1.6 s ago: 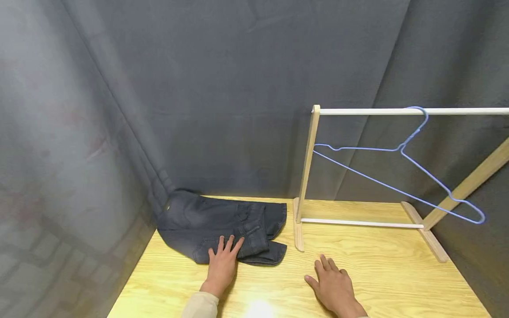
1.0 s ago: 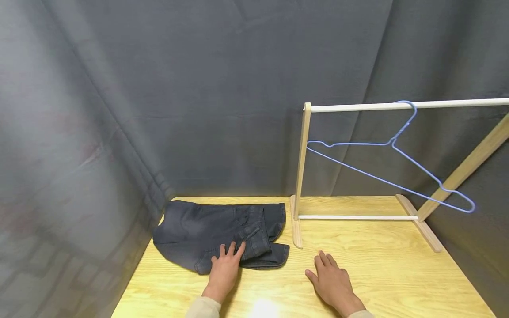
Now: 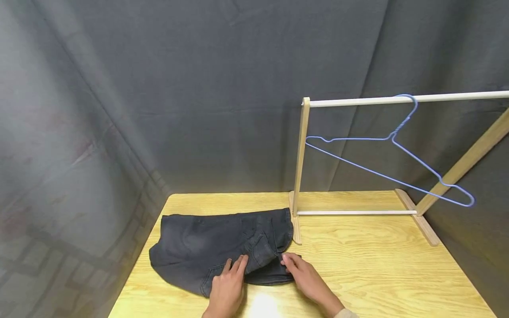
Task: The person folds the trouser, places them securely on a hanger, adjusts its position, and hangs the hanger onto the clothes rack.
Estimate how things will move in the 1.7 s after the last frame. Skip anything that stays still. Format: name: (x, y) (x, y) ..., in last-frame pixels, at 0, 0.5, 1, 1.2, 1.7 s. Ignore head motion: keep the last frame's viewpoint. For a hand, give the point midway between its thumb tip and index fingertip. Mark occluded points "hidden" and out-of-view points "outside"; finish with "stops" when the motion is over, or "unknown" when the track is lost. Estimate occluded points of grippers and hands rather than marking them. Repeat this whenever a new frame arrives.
left hand: (246, 268) (247, 271) (258, 281) (261, 285) (233, 259)
right hand: (285, 259) (277, 251) (270, 250) (273, 248) (268, 239)

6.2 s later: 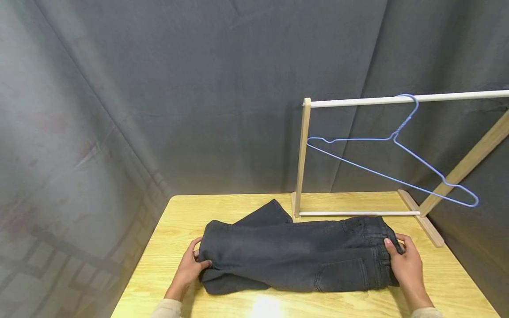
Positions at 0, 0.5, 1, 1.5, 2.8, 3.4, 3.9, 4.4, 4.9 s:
dark denim trousers: (297, 253) (295, 253) (296, 253) (300, 255) (305, 257) (312, 255) stops
left hand: (207, 252) (199, 240) (194, 240) (200, 249) (175, 255) (189, 259) (176, 257) (173, 267) (177, 269)
right hand: (398, 240) (394, 239) (399, 240) (407, 241) (423, 241) (438, 244) (442, 246) (449, 247) (457, 252)

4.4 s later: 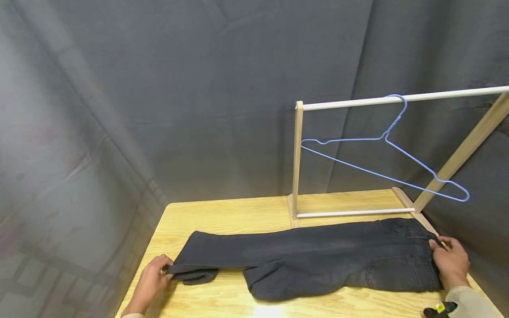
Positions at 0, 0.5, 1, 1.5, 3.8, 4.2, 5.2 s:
left hand: (172, 275) (176, 277) (159, 264) (163, 268) (156, 244) (195, 255) (247, 269)
right hand: (444, 243) (452, 247) (451, 243) (450, 247) (459, 251) unknown

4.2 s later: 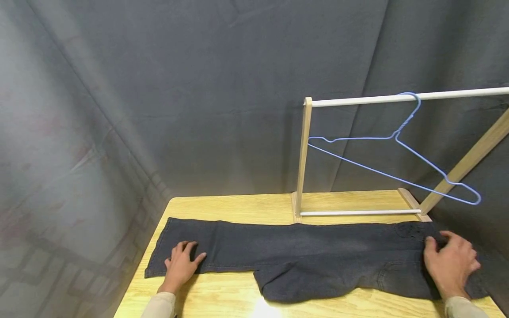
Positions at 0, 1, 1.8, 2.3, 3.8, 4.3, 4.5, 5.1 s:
left hand: (197, 250) (248, 266) (266, 287) (267, 286) (239, 279) (232, 280) (230, 277) (227, 277)

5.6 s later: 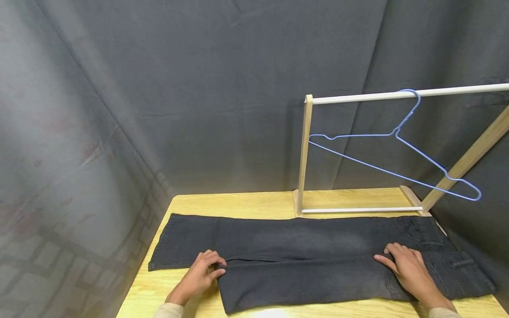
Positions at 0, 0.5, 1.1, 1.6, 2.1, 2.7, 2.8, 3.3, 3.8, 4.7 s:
left hand: (228, 273) (226, 266) (217, 274) (215, 277) (213, 275) (202, 268) (196, 269) (186, 267) (170, 247) (169, 249)
right hand: (386, 262) (390, 260) (390, 261) (400, 259) (405, 261) stops

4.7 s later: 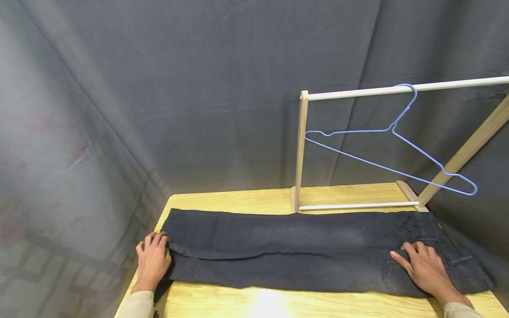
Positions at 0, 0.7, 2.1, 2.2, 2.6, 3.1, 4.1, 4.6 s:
left hand: (166, 248) (172, 262) (140, 251) (141, 247) (144, 232) (158, 229) (158, 242) (154, 253)
right hand: (403, 256) (407, 261) (461, 256) unknown

